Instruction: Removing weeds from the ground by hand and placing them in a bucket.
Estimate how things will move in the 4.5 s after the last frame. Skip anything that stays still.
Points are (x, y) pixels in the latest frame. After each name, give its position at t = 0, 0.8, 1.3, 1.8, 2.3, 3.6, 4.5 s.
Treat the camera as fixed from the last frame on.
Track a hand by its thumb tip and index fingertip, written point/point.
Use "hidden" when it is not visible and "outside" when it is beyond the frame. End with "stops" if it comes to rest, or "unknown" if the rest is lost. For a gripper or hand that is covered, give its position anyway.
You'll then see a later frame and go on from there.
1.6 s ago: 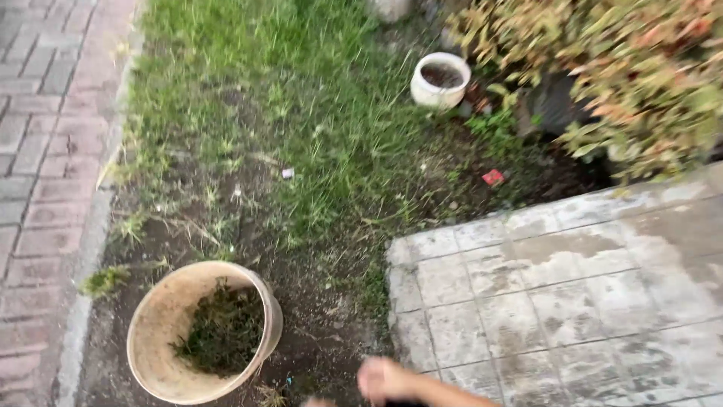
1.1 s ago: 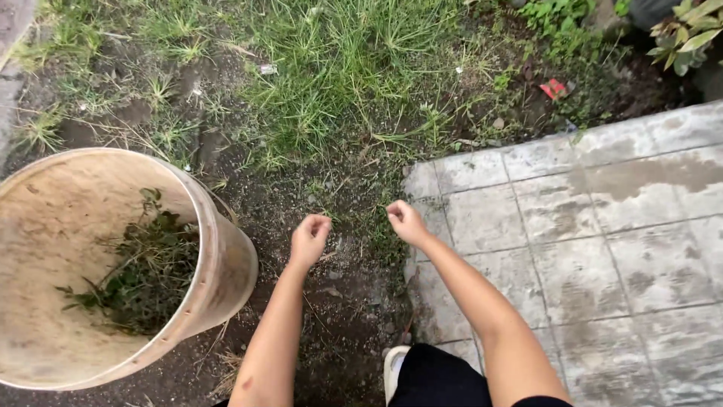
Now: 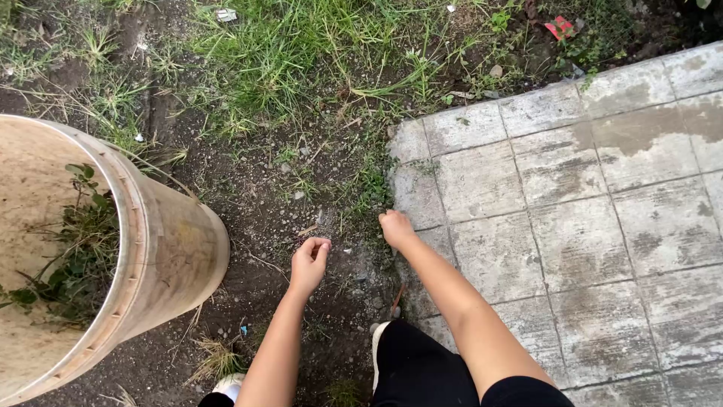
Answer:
bunch of green weeds with roots: (372, 184) (372, 184) (372, 151) (375, 172) (290, 245) (290, 207) (284, 195)
left hand: (326, 245)/(328, 243) (324, 243)/(327, 242) (317, 244)/(321, 243) (316, 236)/(320, 235) (317, 197)/(329, 200) (294, 218)/(301, 221) (301, 218)/(307, 221)
right hand: (387, 225)/(385, 222) (361, 175)/(371, 157) (360, 175)/(367, 176) (375, 187)/(378, 192) (345, 226)/(356, 231) (378, 212)/(381, 181) (380, 208)/(384, 207)

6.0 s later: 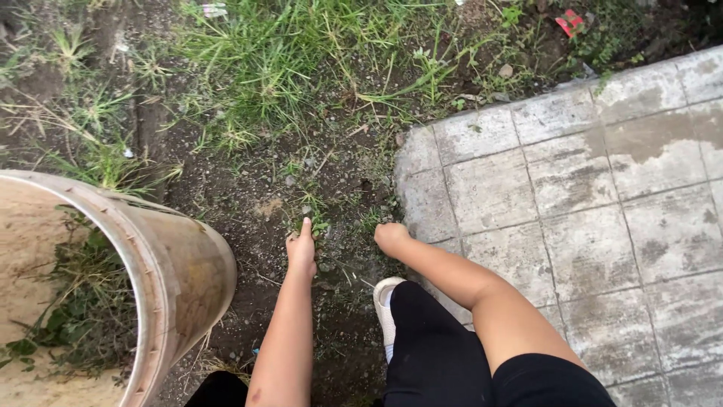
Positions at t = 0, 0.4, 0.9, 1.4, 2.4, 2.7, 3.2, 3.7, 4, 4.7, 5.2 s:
bunch of green weeds with roots: (303, 228) (298, 230) (315, 227) (311, 229) (305, 244) (303, 245) (296, 248) (290, 251) (288, 250) (290, 240) (290, 234)
left hand: (307, 217)/(308, 228) (302, 221)/(306, 228) (313, 213)/(318, 225) (310, 223)/(309, 232) (303, 235)/(297, 244) (302, 235)/(296, 245) (292, 240)/(284, 250) (285, 245)/(282, 255) (283, 244)/(277, 256) (285, 238)/(281, 248) (286, 232)/(281, 243)
right hand: (384, 239)/(386, 235) (393, 242)/(391, 242) (345, 240)/(353, 242) (376, 217)/(371, 208) (361, 228)/(368, 224) (365, 232)/(369, 232) (320, 238)/(316, 233) (315, 212)/(311, 194) (316, 212)/(319, 212) (346, 181)/(351, 193) (363, 182)/(371, 188)

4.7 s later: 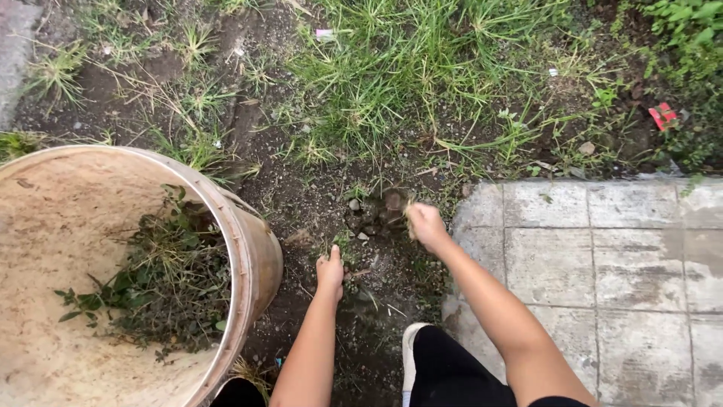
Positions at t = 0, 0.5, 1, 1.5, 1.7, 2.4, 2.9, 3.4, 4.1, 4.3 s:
bunch of green weeds with roots: (338, 250) (340, 244) (342, 243) (356, 241) (356, 241) (343, 258) (342, 257) (329, 275) (336, 265) (338, 245)
left hand: (335, 247)/(327, 255) (338, 241)/(329, 250) (340, 237)/(335, 247) (359, 235)/(362, 241) (363, 236)/(360, 243) (342, 243)/(328, 254) (342, 241)/(335, 252) (330, 264)/(334, 270) (340, 252)/(339, 256) (336, 226)/(346, 230)
right hand: (407, 207)/(410, 219) (422, 211)/(428, 219) (431, 209)/(438, 216) (413, 221)/(416, 224) (371, 266)/(373, 259) (411, 223)/(415, 223) (377, 222)/(382, 225) (350, 227)/(349, 210) (365, 190)/(365, 195) (343, 203)/(346, 205)

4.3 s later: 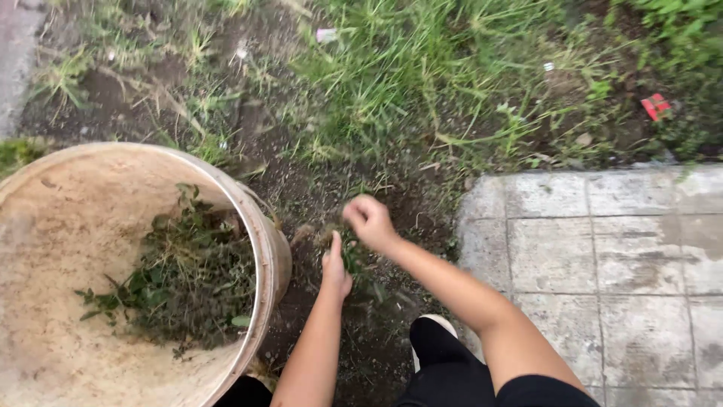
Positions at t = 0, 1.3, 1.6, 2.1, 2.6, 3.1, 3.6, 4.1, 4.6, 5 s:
bunch of green weeds with roots: (341, 251) (356, 227) (385, 222) (410, 191) (399, 198) (395, 194) (395, 194) (392, 194) (377, 194) (374, 194)
left hand: (338, 232)/(348, 236) (364, 214)/(361, 214) (391, 207)/(385, 208) (425, 188)/(409, 200) (404, 194)/(406, 201) (401, 190)/(405, 198) (400, 188)/(405, 197) (400, 188)/(399, 201) (386, 187)/(386, 192) (384, 187)/(380, 201)
right hand: (346, 210)/(349, 212) (443, 191)/(451, 162) (434, 203)/(440, 197) (444, 197)/(440, 196) (477, 203)/(479, 200) (472, 199)/(475, 205) (477, 195)/(482, 203) (516, 187)/(516, 190) (443, 213)/(441, 203) (445, 216)/(446, 215)

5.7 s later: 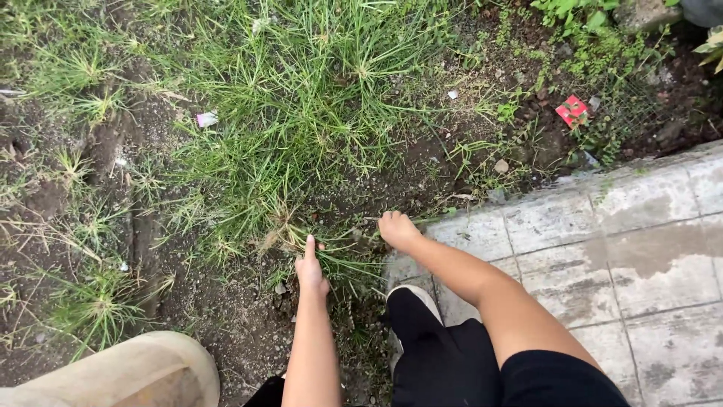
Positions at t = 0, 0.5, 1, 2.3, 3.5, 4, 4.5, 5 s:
bunch of green weeds with roots: (303, 244) (298, 255) (322, 249) (316, 238) (255, 228) (242, 142) outside outside
left hand: (311, 236)/(311, 249) (304, 249)/(310, 256) (339, 253)/(335, 258) (326, 232)/(340, 237) (260, 216)/(266, 225) (253, 169)/(262, 166) outside/(7, 241) outside
right hand: (387, 230)/(388, 225) (391, 236)/(393, 234) (342, 270)/(346, 269) (331, 246)/(331, 242) (369, 97)/(373, 94) (284, 146)/(287, 145) (10, 314)/outside outside

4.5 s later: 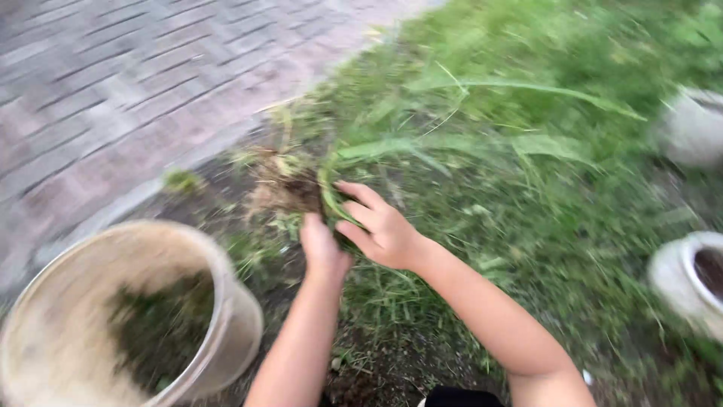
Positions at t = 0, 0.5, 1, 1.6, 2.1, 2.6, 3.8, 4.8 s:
bunch of green weeds with roots: (316, 187) (173, 275) (194, 291) (194, 291) hidden hidden hidden hidden
left hand: (314, 200)/(331, 191) (176, 278)/(190, 261) (148, 312)/(138, 305) (415, 217)/(414, 212) (415, 279)/(414, 278) (421, 284)/(419, 279) (447, 281)/(446, 274) (436, 284)/(435, 279)
right hand: (341, 229)/(338, 211) (179, 280)/(175, 264) (224, 236)/(221, 230) (451, 261)/(454, 259) (453, 294)/(450, 286) (468, 293)/(480, 271) (487, 293)/(489, 307) (490, 304)/(487, 316)

